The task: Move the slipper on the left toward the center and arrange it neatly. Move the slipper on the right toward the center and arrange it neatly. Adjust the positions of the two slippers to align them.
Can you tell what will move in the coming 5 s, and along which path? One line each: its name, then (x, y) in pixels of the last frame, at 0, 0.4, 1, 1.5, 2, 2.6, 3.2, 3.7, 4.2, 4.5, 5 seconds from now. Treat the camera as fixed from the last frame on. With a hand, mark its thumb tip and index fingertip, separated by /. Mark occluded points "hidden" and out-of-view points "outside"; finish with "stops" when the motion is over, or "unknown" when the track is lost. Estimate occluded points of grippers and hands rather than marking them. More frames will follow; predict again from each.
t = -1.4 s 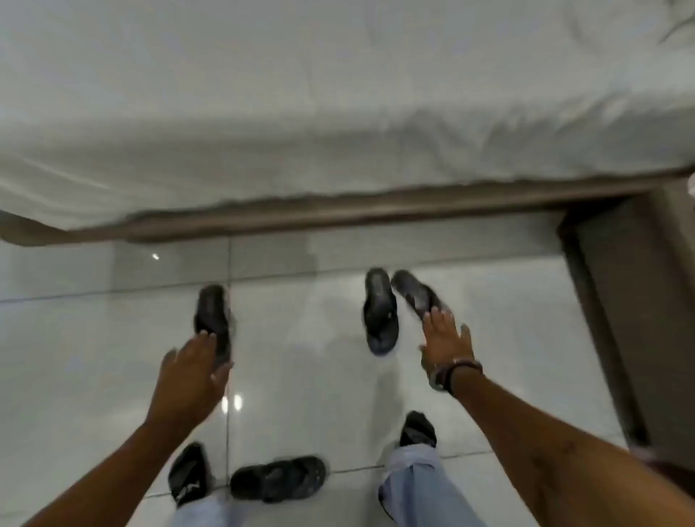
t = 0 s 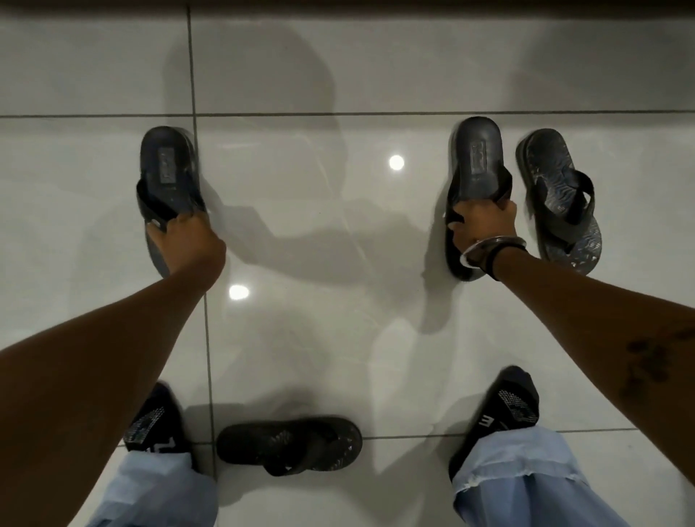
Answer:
dark flip-flop with heel label: (172, 201) (194, 210) (186, 216) (189, 217) (189, 217) (189, 217) (189, 217) (189, 214) (155, 197) (158, 197) (167, 200)
dark flip-flop with heel label: (478, 196) (354, 182) (254, 213) (256, 215) (256, 215) (256, 215) (256, 215) (262, 216) (232, 201) stops
black patterned flip-flop: (290, 444) (290, 444) (290, 444) (290, 444) (292, 430) (436, 237) (410, 232) (410, 232) (410, 232) (410, 232) (409, 239)
black patterned flip-flop: (560, 201) (560, 201) (560, 201) (560, 201) (564, 193) (512, 206) (476, 233) (476, 233) (476, 233) (476, 233) (471, 241)
left hand: (201, 236)/(202, 237) (212, 226)/(218, 225) (196, 233)/(211, 239) (249, 346)/(242, 346) (324, 419)/(300, 434) (455, 254)/(441, 249) (363, 221)/(356, 209) (232, 224)/(227, 231) (197, 203)/(190, 212) (197, 207)/(193, 217) (356, 230)/(327, 182)
right hand: (456, 221)/(459, 216) (330, 209)/(328, 205) (228, 241)/(228, 245) (330, 286)/(327, 268) (545, 236)/(565, 210) (522, 231)/(515, 214) (417, 245)/(424, 224) (335, 251)/(339, 200) (326, 267)/(340, 200) (328, 259)/(338, 200) (434, 232)/(453, 242)

